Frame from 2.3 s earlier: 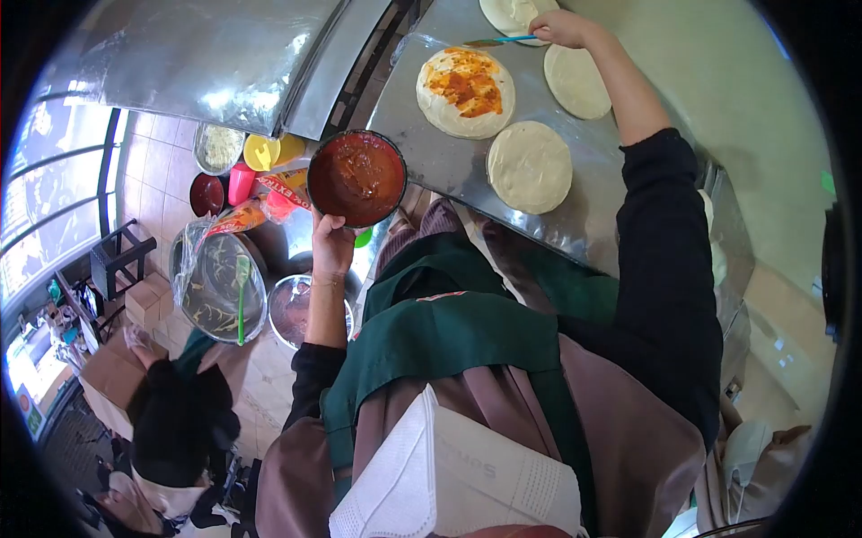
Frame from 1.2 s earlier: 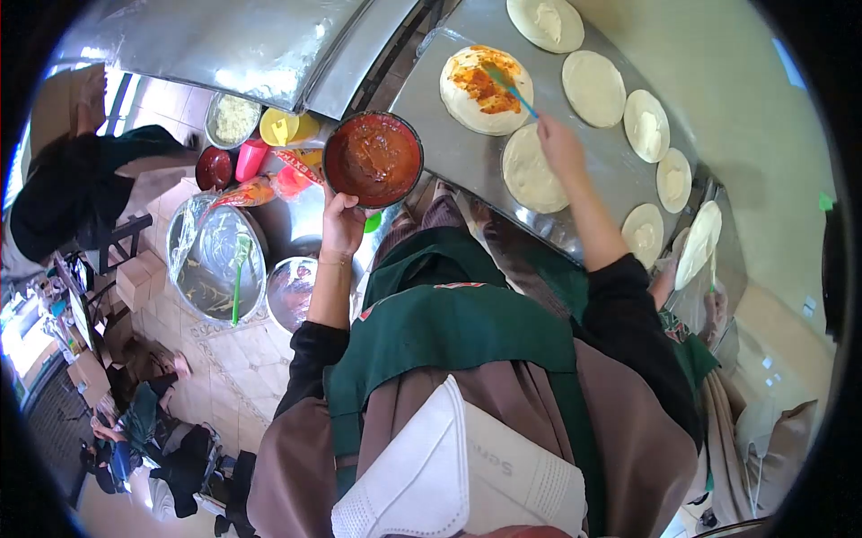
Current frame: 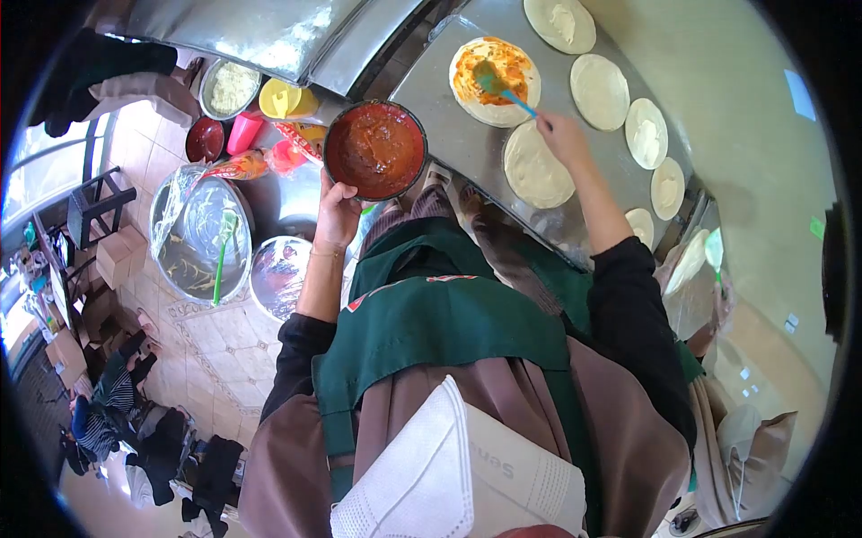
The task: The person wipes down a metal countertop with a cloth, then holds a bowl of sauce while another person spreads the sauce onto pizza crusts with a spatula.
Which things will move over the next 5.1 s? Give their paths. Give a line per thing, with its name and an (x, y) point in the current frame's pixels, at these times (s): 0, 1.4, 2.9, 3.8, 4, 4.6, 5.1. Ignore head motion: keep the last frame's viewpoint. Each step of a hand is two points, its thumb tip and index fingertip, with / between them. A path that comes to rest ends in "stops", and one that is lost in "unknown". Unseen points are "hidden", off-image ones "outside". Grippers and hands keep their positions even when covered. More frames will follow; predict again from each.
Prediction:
red and black sauce bowl: (376, 151) (387, 138) (391, 133) (394, 133) (397, 131) (402, 129) (388, 125)
blue spatula: (510, 95) (543, 108) (509, 73) (553, 123) (566, 133) (556, 168) (489, 127)
left hand: (351, 189)/(340, 150) (360, 174)/(353, 137) (363, 169)/(359, 131) (366, 167)/(362, 128) (370, 165)/(366, 127) (373, 161)/(377, 126) (361, 161)/(367, 123)
right hand: (545, 118)/(542, 110) (557, 144)/(556, 138) (518, 106)/(517, 98) (566, 159)/(554, 157) (572, 163)/(560, 160) (542, 191)/(533, 191) (476, 159)/(476, 160)

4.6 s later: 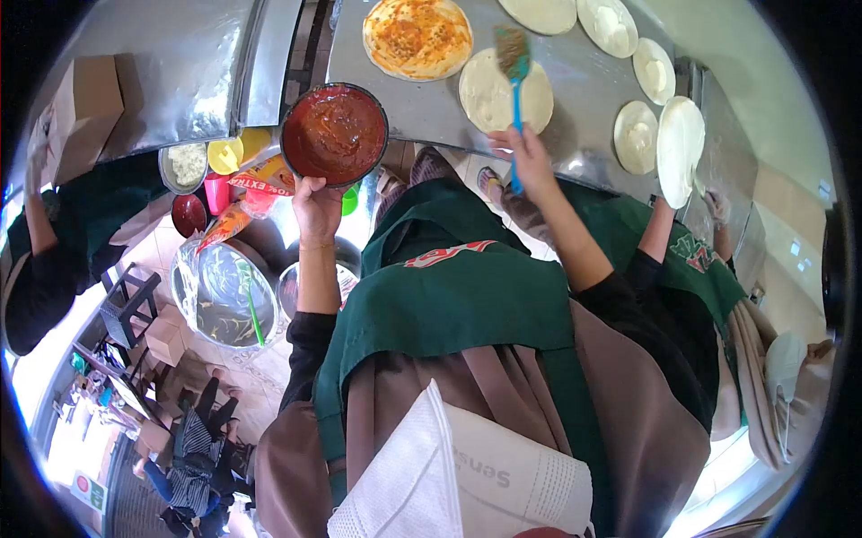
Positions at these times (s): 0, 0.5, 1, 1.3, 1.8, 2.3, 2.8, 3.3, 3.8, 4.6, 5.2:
red and black sauce bowl: (334, 134) (315, 142) (313, 152) (316, 149) (314, 149) (305, 158) stops
blue spatula: (516, 97) (428, 85) (432, 79) (443, 78) (483, 22) (499, 65) (493, 34) (471, 97) (457, 106) (438, 112) (483, 100)
left hand: (320, 180)/(311, 143) (304, 190)/(298, 148) (302, 200)/(296, 158) (303, 198)/(298, 155) (302, 199)/(295, 157) (295, 207)/(290, 167) (298, 208)/(294, 168) (297, 209)/(292, 168) (297, 210)/(289, 168) (293, 214)/(285, 174) (297, 207)/(289, 167)
right hand: (510, 128)/(502, 130) (429, 122)/(432, 122) (436, 115)/(440, 112) (457, 119)/(458, 119) (515, 51)/(505, 37) (532, 85)/(520, 77) (526, 66)/(516, 51) (508, 120)/(496, 103) (485, 142)/(479, 118) (465, 155)/(459, 134) (522, 134)/(503, 109)

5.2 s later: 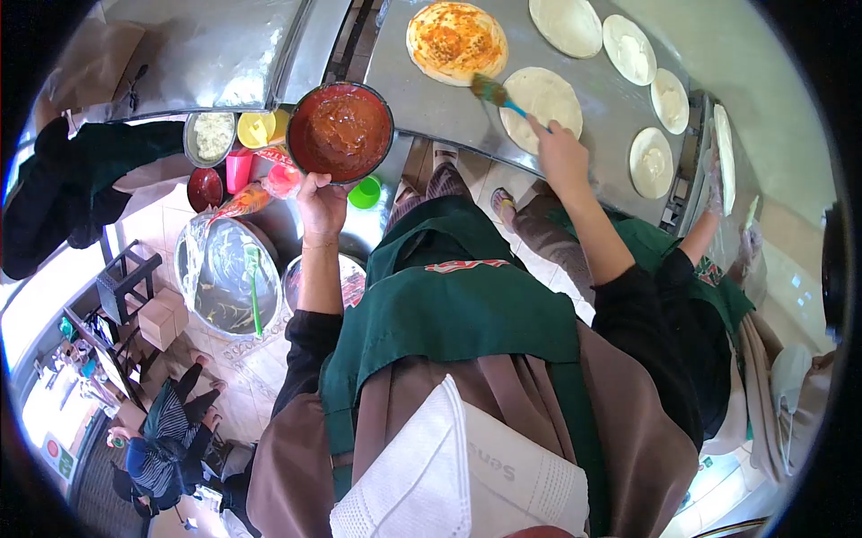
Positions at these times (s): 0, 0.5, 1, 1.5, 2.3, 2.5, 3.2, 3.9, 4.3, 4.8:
red and black sauce bowl: (339, 132) (398, 100) (461, 109) (503, 110) (446, 119) (446, 116) (433, 117) (419, 115) (409, 118) (405, 120)
blue spatula: (512, 105) (494, 120) (497, 161) (541, 174) (573, 150) (546, 142) (573, 128) (542, 116) (552, 115) (571, 122)
left hand: (325, 176)/(323, 140) (376, 134)/(363, 109) (431, 130)/(421, 100) (477, 127)/(468, 104) (419, 149)/(415, 117) (420, 147)/(414, 114) (405, 149)/(400, 115) (389, 150)/(387, 116) (380, 154)/(379, 120) (377, 156)/(376, 123)
right hand: (545, 140)/(530, 115) (531, 166)/(519, 147) (516, 184)/(502, 168) (556, 206)/(546, 189) (564, 191)/(570, 171) (559, 183)/(563, 164) (577, 165)/(579, 147) (570, 144)/(563, 130) (581, 145)/(573, 129) (593, 154)/(588, 139)

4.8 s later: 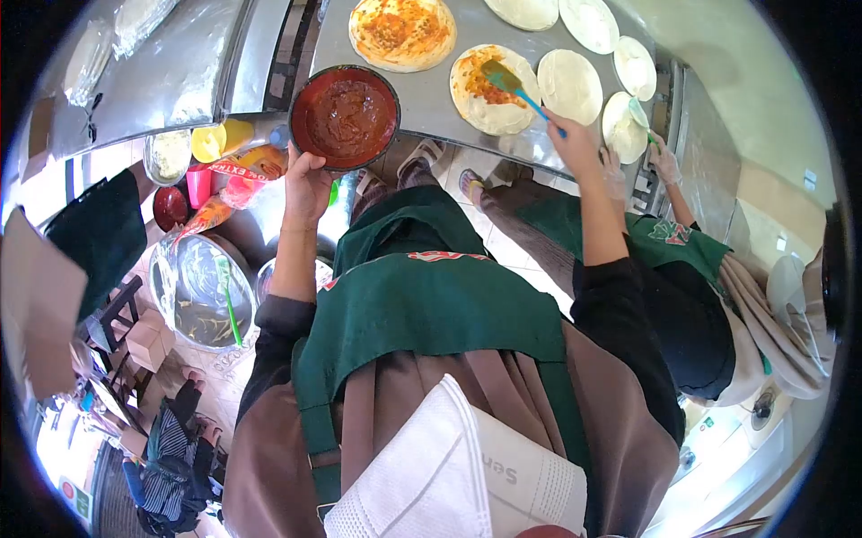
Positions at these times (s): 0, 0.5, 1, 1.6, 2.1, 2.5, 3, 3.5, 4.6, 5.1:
red and black sauce bowl: (345, 117) (352, 110) (360, 108) (355, 106) (347, 107) (357, 99) (364, 94) (367, 92) (380, 85) (380, 81)
blue spatula: (524, 97) (514, 118) (507, 120) (531, 139) (470, 147) (493, 166) (506, 161) (534, 160) (515, 137) (514, 118)
left hand: (319, 157)/(317, 123) (325, 149)/(320, 115) (333, 146)/(332, 112) (329, 145)/(327, 111) (319, 145)/(322, 113) (326, 135)/(332, 103) (332, 131)/(334, 95) (335, 126)/(342, 96) (349, 118)/(352, 86) (349, 116)/(350, 81)
right hand: (549, 127)/(543, 112) (540, 152)/(536, 140) (534, 155)/(530, 140) (552, 181)/(551, 163) (486, 193)/(483, 172) (503, 217)/(505, 196) (521, 203)/(524, 188) (534, 192)/(536, 185) (520, 181)/(524, 170) (514, 163)/(516, 150)

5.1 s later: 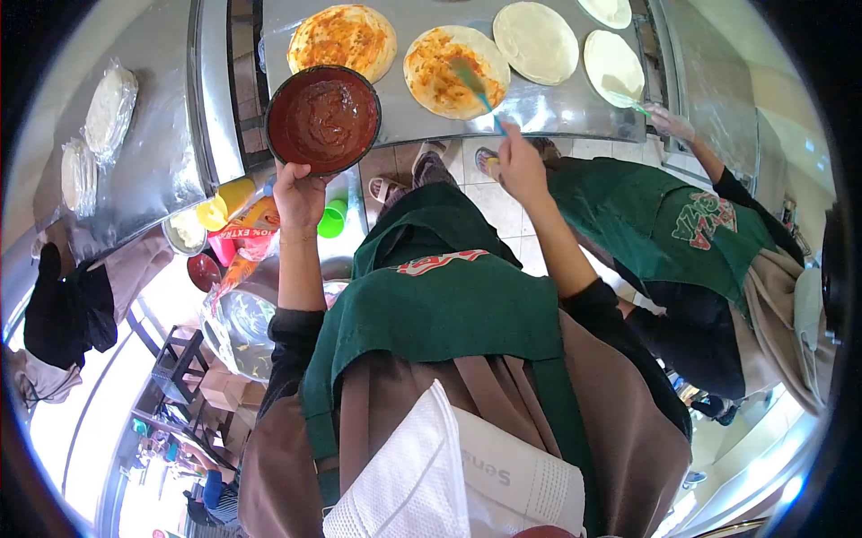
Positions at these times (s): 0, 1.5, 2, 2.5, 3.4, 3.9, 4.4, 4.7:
red and black sauce bowl: (322, 120) (316, 108) (319, 110) (334, 105) (324, 109) (327, 112) (327, 111) (317, 111)
blue spatula: (482, 97) (448, 65) (498, 54) (522, 109) (495, 100) (460, 98) (479, 125) (523, 109)
left hand: (304, 166)/(296, 129) (296, 155)/(295, 123) (301, 157)/(293, 124) (313, 148)/(310, 116) (305, 157)/(297, 121) (309, 159)/(300, 122) (307, 156)/(299, 121) (299, 158)/(294, 124)
right hand: (498, 145)/(497, 130) (491, 78)/(484, 70) (527, 81)/(524, 69) (542, 136)/(542, 127) (514, 134)/(513, 122) (486, 130)/(485, 115) (509, 155)/(509, 142) (514, 146)/(515, 145)

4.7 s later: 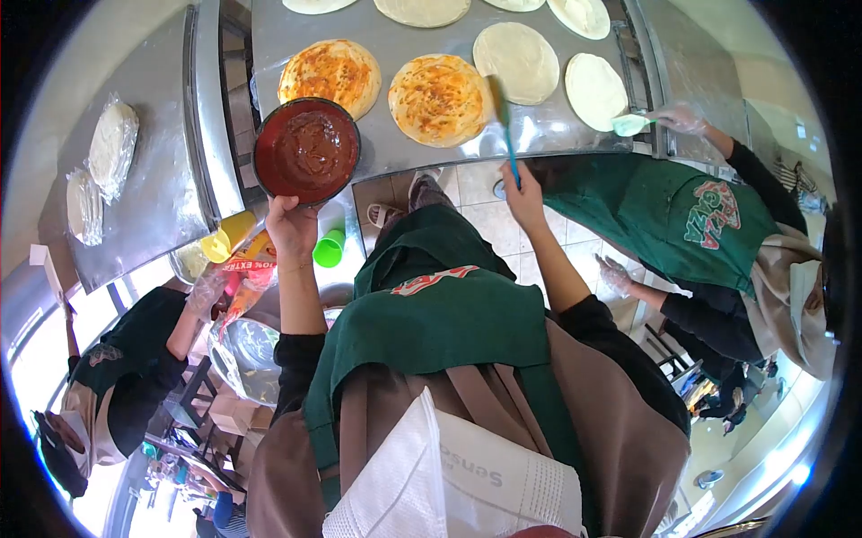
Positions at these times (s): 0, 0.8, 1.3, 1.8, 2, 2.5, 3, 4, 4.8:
red and black sauce bowl: (306, 151) (273, 169) (273, 168) (280, 164) (283, 166) (296, 160) (412, 94) (510, 59) (428, 66)
blue spatula: (508, 133) (512, 107) (512, 111) (506, 127) (501, 151) (516, 144) (477, 109) (547, 99) (543, 69)
left hand: (291, 198)/(285, 164) (265, 219)/(256, 183) (266, 218)/(259, 183) (270, 213)/(264, 179) (271, 214)/(268, 179) (284, 206)/(281, 170) (387, 126)/(365, 95) (489, 70)/(475, 56) (413, 92)/(402, 70)
right hand: (501, 171)/(502, 169) (500, 116)/(494, 116) (495, 140)/(493, 144) (516, 162)/(519, 151) (512, 183)/(513, 172) (529, 185)/(526, 176) (524, 153)/(517, 143) (569, 132)/(561, 125) (554, 102)/(554, 93)

